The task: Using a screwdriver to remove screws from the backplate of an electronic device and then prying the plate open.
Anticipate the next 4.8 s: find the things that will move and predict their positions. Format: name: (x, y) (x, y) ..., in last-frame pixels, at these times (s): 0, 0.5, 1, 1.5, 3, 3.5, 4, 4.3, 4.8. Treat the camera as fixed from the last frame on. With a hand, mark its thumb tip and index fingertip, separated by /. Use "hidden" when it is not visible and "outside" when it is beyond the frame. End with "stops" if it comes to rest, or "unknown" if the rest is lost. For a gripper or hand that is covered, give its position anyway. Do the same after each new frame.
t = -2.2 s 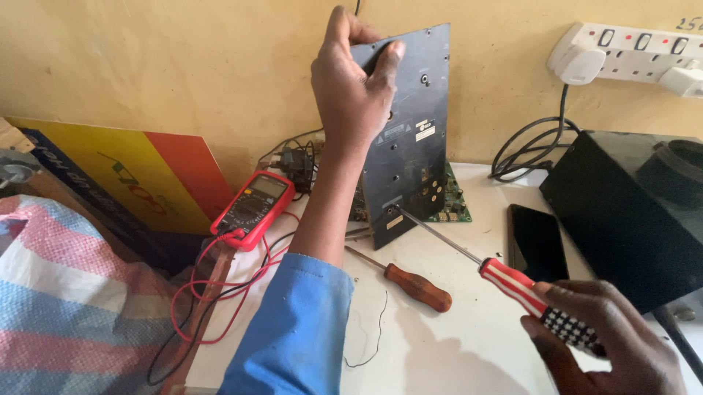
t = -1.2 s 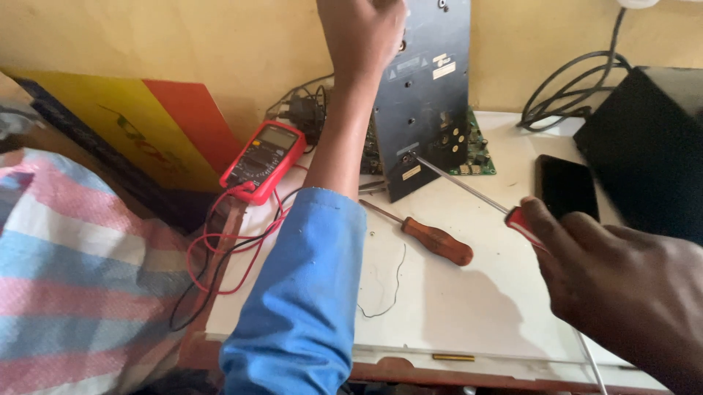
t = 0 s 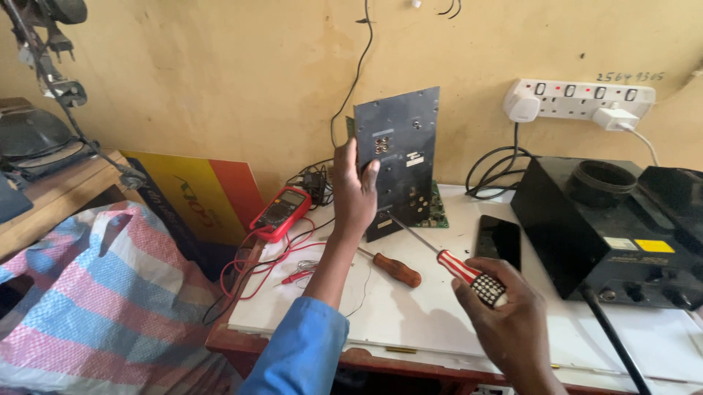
screwdriver with stars-and-stripes handle: (450, 262) (443, 267) (434, 271) (449, 264) (448, 270) (462, 262) (448, 269) stops
left hand: (372, 161)/(356, 136) (376, 202)/(358, 180) (375, 205)/(363, 200) (379, 213)/(360, 187) (379, 215)/(373, 206) stops
right hand: (456, 281)/(465, 269) (468, 265)/(442, 282) (450, 295)/(440, 265) (485, 266)/(451, 278) (466, 284)/(448, 261) (512, 259)/(480, 276) (466, 293)/(469, 282) (490, 275)/(491, 276) (459, 294)/(492, 280)

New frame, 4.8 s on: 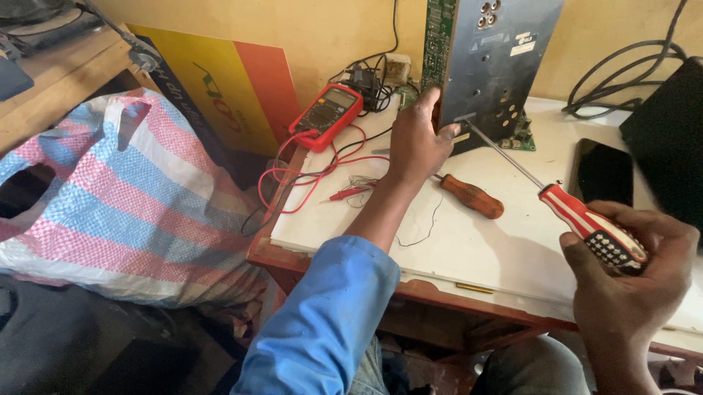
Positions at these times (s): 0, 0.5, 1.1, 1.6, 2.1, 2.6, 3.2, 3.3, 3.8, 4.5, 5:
screwdriver with stars-and-stripes handle: (551, 195) (553, 197) (556, 199) (557, 190) (544, 195) (547, 194) (563, 188) (565, 187) (553, 193) (551, 192) (555, 198)
right hand: (565, 231)/(624, 217) (583, 226)/(591, 219) (598, 216)/(588, 227) (573, 221)/(614, 197) (574, 225)/(579, 220) (604, 212)/(603, 213) (645, 201)/(628, 226) (621, 206)/(605, 224) (592, 222)/(624, 207) (591, 230)/(578, 240) (599, 217)/(555, 208)

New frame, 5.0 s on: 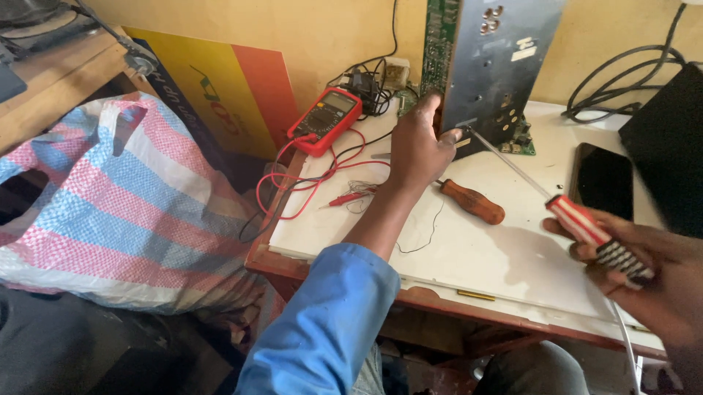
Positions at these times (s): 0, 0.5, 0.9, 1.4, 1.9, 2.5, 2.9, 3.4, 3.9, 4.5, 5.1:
dark metal backplate with attached circuit board: (499, 59) (510, 62) (506, 60) (493, 60) (482, 57) (484, 60) (485, 58) (488, 59) (482, 67) (501, 81) (503, 86)
screwdriver with stars-and-stripes handle: (559, 205) (568, 207) (572, 206) (572, 194) (559, 222) (516, 192) stops
screwdriver with orange-brown handle: (453, 189) (453, 189) (453, 189) (453, 189) (453, 189) (487, 193) (526, 167) (525, 169) (531, 167) (546, 163) (544, 163)
left hand: (458, 133)/(446, 121) (460, 137)/(453, 121) (458, 136)/(444, 124) (455, 139)/(450, 117) (453, 139)/(441, 124) (457, 138)/(444, 121) (456, 136)/(444, 117) (459, 136)/(445, 121) (458, 122)/(453, 108) (467, 107)/(458, 97) (469, 115)/(459, 105)
right hand: (605, 224)/(560, 215) (581, 218)/(581, 198) (597, 214)/(589, 201) (577, 208)/(593, 197) (583, 209)/(577, 220) (503, 212)/(501, 194) (541, 193)/(547, 170) (536, 191)/(546, 169) (541, 190)/(551, 167) (552, 189)/(568, 162) (551, 189)/(570, 162)

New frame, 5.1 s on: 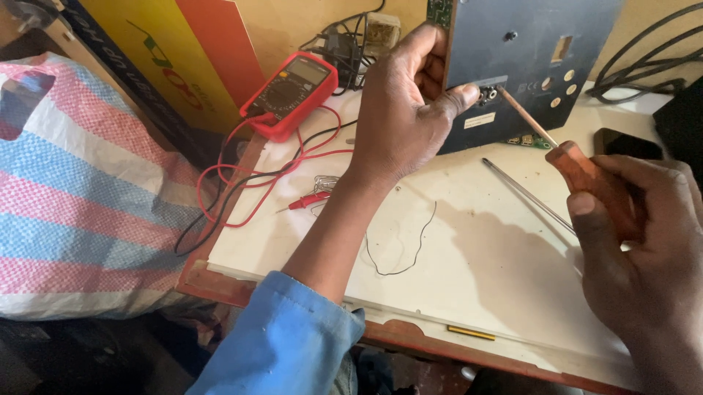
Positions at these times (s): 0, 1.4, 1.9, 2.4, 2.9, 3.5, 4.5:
dark metal backplate with attached circuit board: (525, 49) (521, 46) (519, 48) (520, 47) (510, 22) (496, 9) (488, 13)
screwdriver with orange-brown handle: (570, 160) (565, 162) (568, 161) (556, 165) (528, 161) (523, 160) (538, 143)
left hand: (473, 92)/(460, 78) (466, 96)/(461, 82) (465, 97)/(459, 83) (467, 99)/(457, 83) (454, 112)/(436, 98) stops
right hand: (579, 199)/(606, 161) (575, 198)/(599, 163) (578, 198)/(603, 161) (567, 200)/(585, 169) (530, 169)/(527, 165) (536, 164)/(523, 166) (590, 131)/(586, 156)

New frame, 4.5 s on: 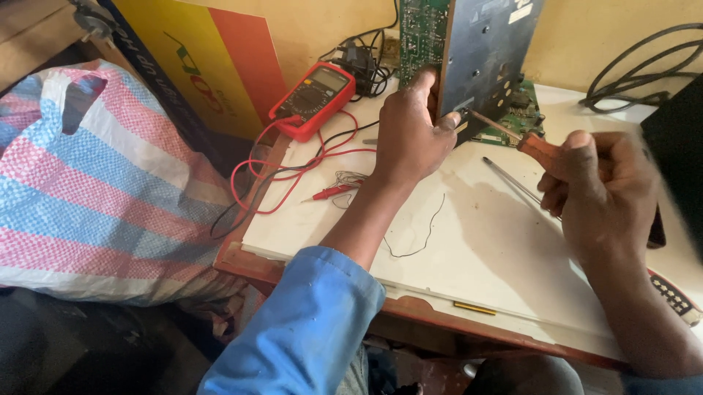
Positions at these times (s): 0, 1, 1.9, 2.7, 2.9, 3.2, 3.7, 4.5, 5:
dark metal backplate with attached circuit board: (489, 35) (501, 30) (494, 16) (506, 17) (504, 19) (514, 11) (530, 17) (536, 19) (542, 20)
screwdriver with orange-brown handle: (532, 145) (554, 148) (561, 151) (571, 163) (563, 168) (580, 175) (615, 187) stops
left hand: (454, 117)/(440, 103) (457, 119)/(448, 105) (461, 118)/(449, 101) (469, 123)/(460, 106) (467, 123)/(457, 107) (473, 124)/(462, 107) (472, 124)/(463, 109) (480, 126)/(472, 110) (478, 127)/(471, 109)
right hand: (575, 134)/(572, 156) (552, 152)/(587, 143) (534, 165)/(552, 147) (537, 176)/(549, 150) (532, 177)/(545, 157) (507, 118)/(504, 128) (490, 123)/(490, 120) (494, 119)/(484, 132) (499, 121)/(487, 132)

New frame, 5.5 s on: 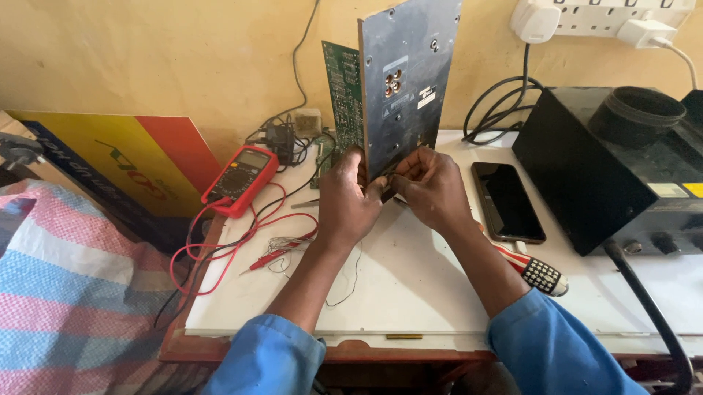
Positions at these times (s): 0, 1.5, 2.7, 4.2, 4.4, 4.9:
dark metal backplate with attached circuit board: (408, 101) (401, 100) (381, 101) (387, 103) (383, 102) (371, 100)
screwdriver with orange-brown handle: (465, 218) (465, 218) (429, 208) (413, 204) (409, 205) (414, 196)
left hand: (382, 180)/(372, 169) (389, 181)/(378, 170) (368, 171)/(355, 161) (366, 169)/(354, 151) (367, 171)/(354, 151) (359, 171)/(346, 154)
right hand: (390, 179)/(395, 178) (658, 102)/(646, 113) (439, 215)/(445, 207) (423, 195)/(407, 215) (413, 199)/(403, 215) (416, 198)/(416, 179)

